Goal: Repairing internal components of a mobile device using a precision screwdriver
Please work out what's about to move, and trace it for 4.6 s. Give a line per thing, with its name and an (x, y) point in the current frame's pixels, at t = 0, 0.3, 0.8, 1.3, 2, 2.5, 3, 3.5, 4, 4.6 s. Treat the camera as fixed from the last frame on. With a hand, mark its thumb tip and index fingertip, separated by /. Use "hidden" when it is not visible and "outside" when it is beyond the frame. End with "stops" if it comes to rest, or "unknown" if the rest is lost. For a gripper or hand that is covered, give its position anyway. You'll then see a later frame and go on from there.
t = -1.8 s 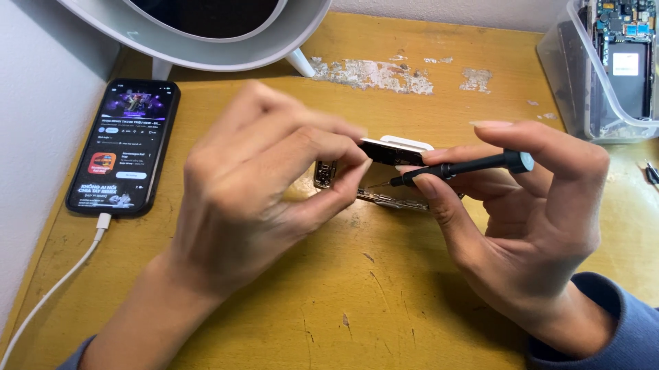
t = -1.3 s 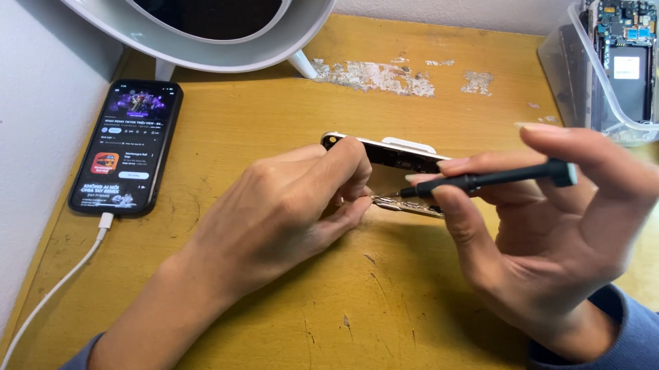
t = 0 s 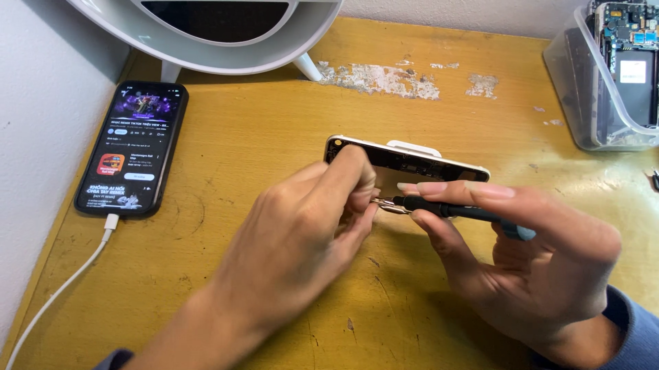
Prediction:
black precision screwdriver: (458, 212) (457, 210) (457, 188) (446, 191) (446, 185) (448, 177) stops
left hand: (369, 209)/(358, 202) (376, 265)/(352, 263) (367, 259)/(346, 255) (367, 248)/(340, 247) (363, 255)/(338, 242) (355, 251)/(330, 241) (347, 240)/(318, 234) stops
right hand: (417, 223)/(472, 195) (417, 224)/(472, 190) (421, 207)/(496, 154) (416, 206)/(481, 160) (415, 198)/(477, 146) (416, 189)/(479, 134) stops

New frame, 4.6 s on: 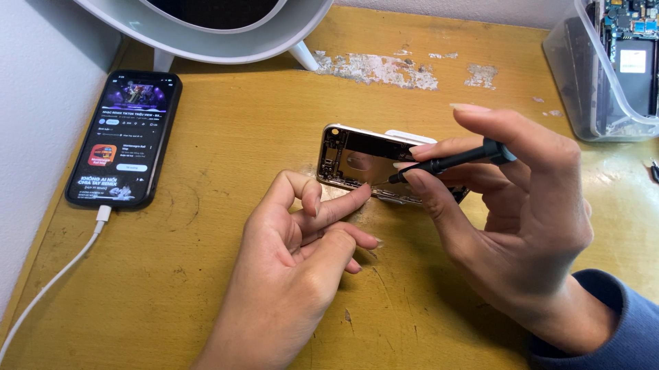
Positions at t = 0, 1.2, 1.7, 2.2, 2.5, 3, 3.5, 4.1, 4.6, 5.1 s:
left hand: (348, 232)/(315, 220) (351, 234)/(328, 208) (350, 233)/(324, 207) (351, 240)/(324, 208) (348, 234)/(320, 208) (349, 236)/(322, 207) (344, 230)/(315, 205) (346, 233)/(317, 206) (342, 229)/(317, 203) (354, 206)/(335, 125)

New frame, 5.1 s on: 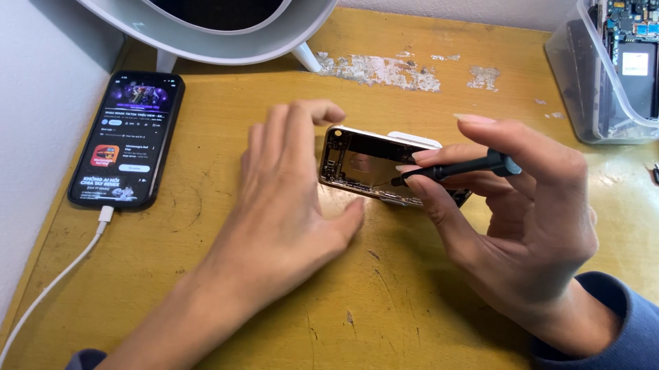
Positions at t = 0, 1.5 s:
left hand: (357, 207)/(339, 126) (367, 199)/(333, 153)

